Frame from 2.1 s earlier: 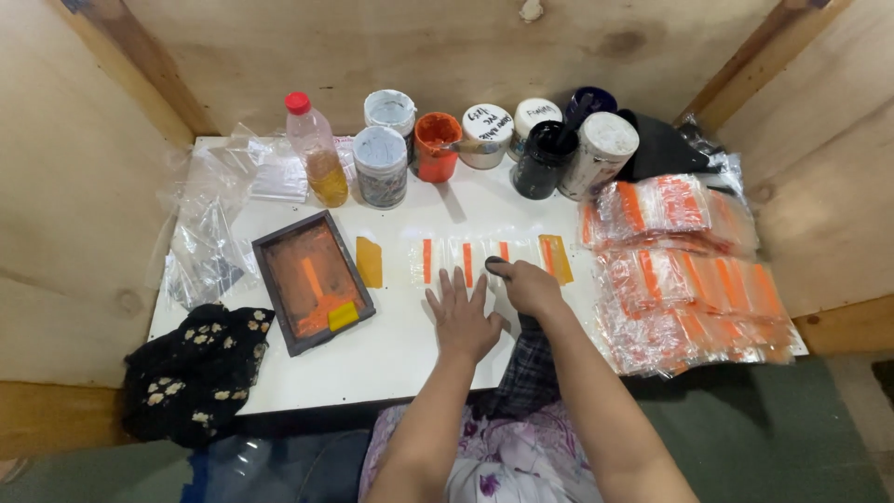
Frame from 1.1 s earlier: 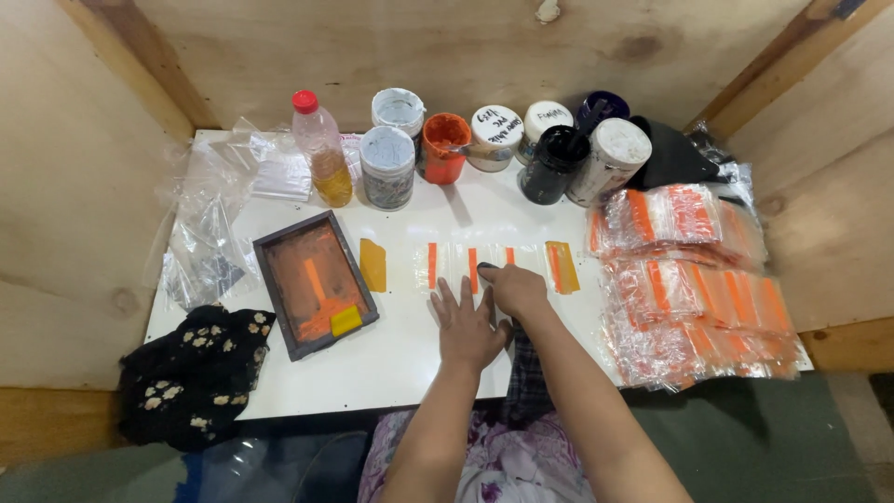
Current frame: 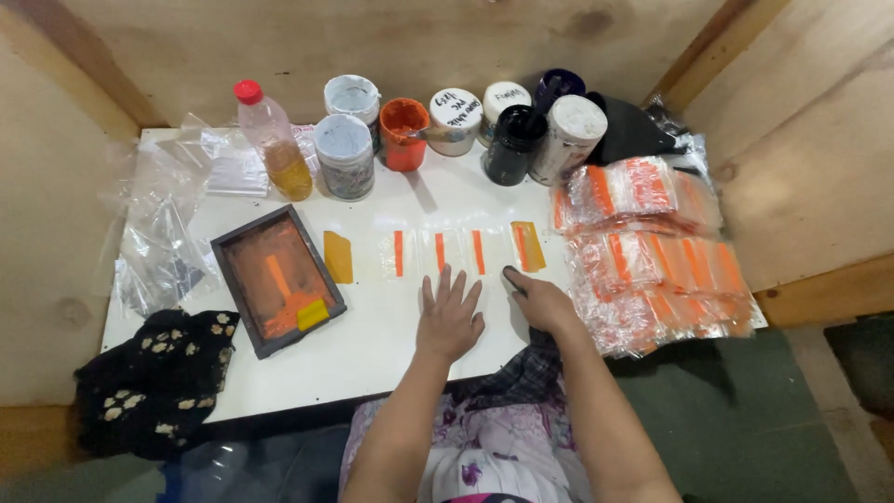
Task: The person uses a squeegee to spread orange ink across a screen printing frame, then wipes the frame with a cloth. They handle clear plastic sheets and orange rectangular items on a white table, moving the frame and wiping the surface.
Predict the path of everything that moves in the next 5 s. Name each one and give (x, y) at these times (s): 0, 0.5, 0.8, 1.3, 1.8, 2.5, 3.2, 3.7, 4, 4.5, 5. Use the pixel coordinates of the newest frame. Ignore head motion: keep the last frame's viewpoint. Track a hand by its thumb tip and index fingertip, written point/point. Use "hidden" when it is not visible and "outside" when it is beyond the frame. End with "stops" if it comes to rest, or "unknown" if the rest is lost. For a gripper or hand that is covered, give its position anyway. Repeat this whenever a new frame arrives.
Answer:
dark plaid cloth: (531, 369) (538, 364) (537, 354) (531, 351) (529, 341) (533, 337) (521, 335) (520, 322) (518, 344) (502, 351) (488, 365)
left hand: (479, 315)/(479, 284) (521, 316)/(503, 280) (527, 310)/(505, 277) (520, 311)/(502, 276) (519, 310)/(502, 273) (512, 310)/(501, 269) (493, 302)/(494, 273) (498, 302)/(496, 267) (492, 288)/(499, 262) (481, 307)/(471, 278) (469, 321)/(456, 289)
right hand: (515, 294)/(506, 273) (521, 278)/(507, 265) (519, 278)/(502, 274) (514, 277)/(488, 269) (509, 261)/(487, 249) (499, 263)/(487, 256) (485, 262)/(474, 254) (489, 231)/(487, 212) (505, 268)/(509, 246) (485, 281)/(481, 254) (467, 283)/(448, 278)

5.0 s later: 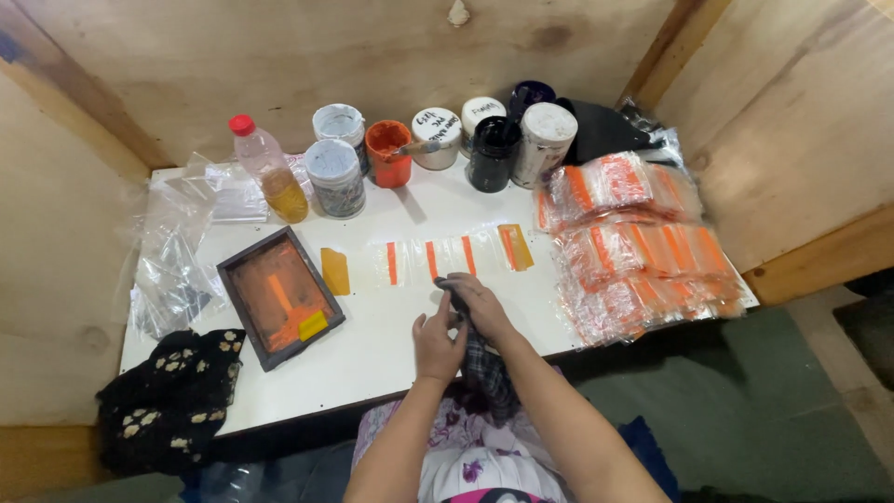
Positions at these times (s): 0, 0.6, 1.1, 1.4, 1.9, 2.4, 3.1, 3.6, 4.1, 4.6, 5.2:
dark plaid cloth: (483, 363) (442, 336) stops
orange-striped plastic sheet: (448, 256) (450, 259) (450, 258) (451, 259) (452, 257) (455, 260) (453, 254) (522, 236) (640, 238) (643, 240) (641, 246)
left hand: (464, 324)/(448, 294) (394, 340)/(391, 350) (378, 284)/(366, 280) (379, 287)/(371, 289) (380, 284)/(375, 287) (387, 282)/(378, 287) (382, 273)/(379, 276) (436, 245)/(433, 238) (558, 241)/(554, 232) (567, 245)/(562, 239) (533, 264)/(520, 260)
right hand: (456, 286)/(439, 283) (526, 276)/(532, 267) (531, 267)/(531, 258) (524, 251)/(528, 247) (525, 241)/(528, 240) (525, 242)/(530, 244) (525, 228)/(523, 230) (599, 213)/(600, 209) (716, 226)/(717, 225) (709, 234)/(714, 236) (693, 217)/(698, 211)

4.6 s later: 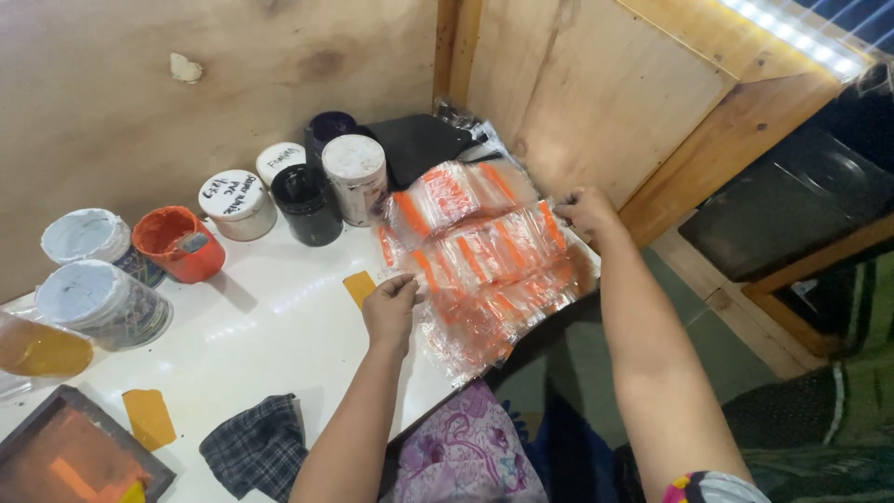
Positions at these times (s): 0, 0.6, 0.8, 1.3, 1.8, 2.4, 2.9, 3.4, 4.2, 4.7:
dark plaid cloth: (260, 450) (260, 450) (260, 450) outside outside (232, 437) (325, 388) (328, 450) outside outside
left hand: (415, 283)/(411, 275) (388, 315)/(377, 311) (357, 341)/(347, 333) (303, 451)/(275, 428) (276, 416)/(222, 397) (272, 376)/(227, 328) (363, 325)/(357, 277) (371, 376)/(357, 321) (277, 387)/(270, 388) (275, 380)/(274, 392)
right hand: (554, 211)/(558, 211) (530, 205)/(533, 197) (462, 219)/(463, 212) (301, 443)/(281, 434) (271, 407)/(248, 397) (256, 350)/(233, 334) (367, 305)/(361, 285) (371, 349)/(364, 327) (279, 374)/(279, 388) (267, 375)/(270, 381)

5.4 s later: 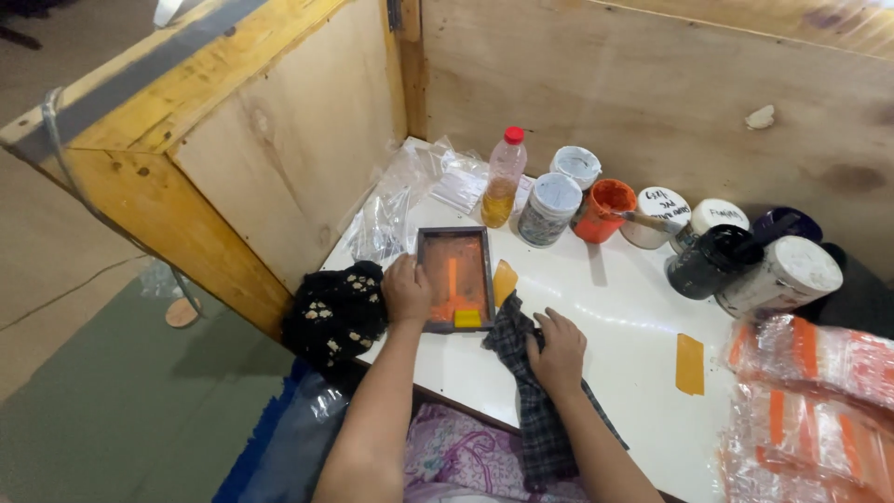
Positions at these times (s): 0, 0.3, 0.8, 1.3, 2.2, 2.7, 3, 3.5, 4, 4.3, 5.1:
dark plaid cloth: (538, 391) (555, 400) stops
clear plastic sheet: hidden hidden (397, 217) (394, 222) (408, 215) (422, 226) (428, 248) (524, 231) (627, 308) (623, 314) (641, 303)
left hand: (420, 267)/(418, 258) (384, 251)/(373, 232) (375, 246)/(377, 251) (413, 257)/(411, 252) (379, 197)/(361, 198) (373, 203)/(361, 198) (363, 219)/(365, 217) (370, 242)/(335, 239) (594, 328)/(584, 321) (575, 306)/(571, 308) (604, 319)/(589, 316)
right hand: (530, 336)/(535, 317) (499, 298)/(498, 284) (409, 277)/(410, 256) (415, 244)/(411, 242) (427, 240)/(438, 223) (443, 230)/(445, 224) (436, 239)/(438, 238) (543, 254)/(548, 246) (655, 315)/(670, 310) (658, 322)/(681, 322) (663, 317)/(669, 301)

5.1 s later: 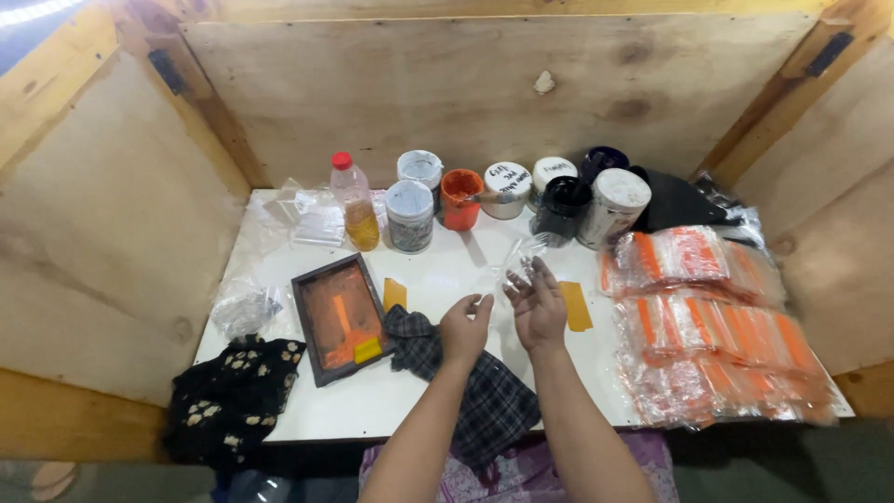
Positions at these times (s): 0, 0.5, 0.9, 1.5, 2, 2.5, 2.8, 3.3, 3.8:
clear plastic sheet: (514, 268) (491, 294) (491, 294) (486, 292) (486, 296) (499, 277) (493, 291) (485, 297) (496, 297)
clear plastic sheet: (482, 296) (323, 291) (245, 320) (203, 339) stops
left hand: (490, 295)/(480, 297) (308, 297)/(312, 300) (232, 313)/(225, 345) (472, 341)/(465, 327) (462, 378)/(453, 338) (490, 332)/(492, 334) (453, 307)/(456, 311) (444, 321)/(411, 308) (434, 307)/(421, 303)
right hand: (536, 273)/(535, 258) (363, 296)/(361, 283) (355, 292)/(353, 280) (509, 282)/(510, 271) (519, 289)/(519, 278) (529, 282)/(530, 263) (511, 306)/(511, 293) (538, 294)/(538, 288) (550, 305)/(566, 300)

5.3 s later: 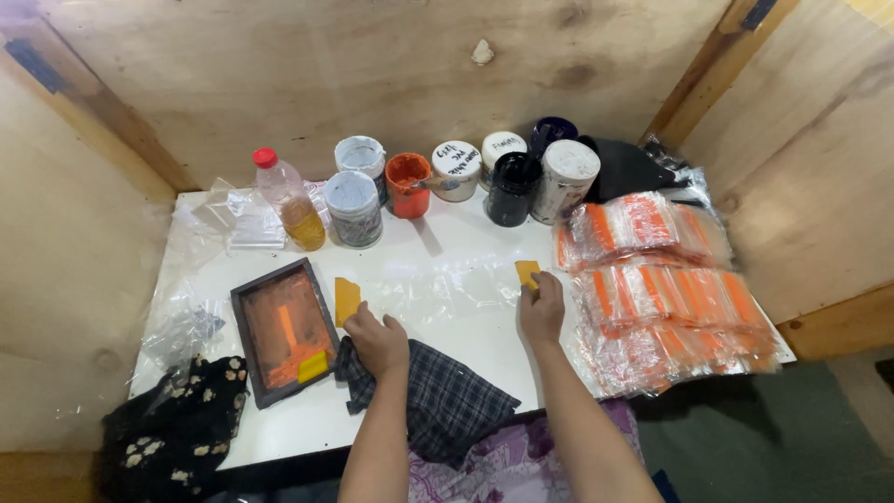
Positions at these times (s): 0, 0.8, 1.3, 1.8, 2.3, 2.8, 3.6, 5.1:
screen printing frame with yellow squeegee: (285, 330) (285, 330) (285, 330) (285, 330) (285, 330) (277, 334) (367, 301) (394, 298)
left hand: (384, 322)/(365, 307) (424, 330)/(390, 322) (421, 330)/(385, 325) (424, 330)/(389, 317) (420, 328)/(401, 318) (254, 361)/(237, 356) (348, 351)/(336, 340) (395, 354)/(362, 331)
right hand: (526, 287)/(532, 279) (493, 310)/(502, 300) (493, 312)/(503, 301) (496, 310)/(506, 299) (482, 317)/(489, 297) (351, 343)/(349, 328) (420, 335)/(422, 310) (440, 327)/(437, 325)

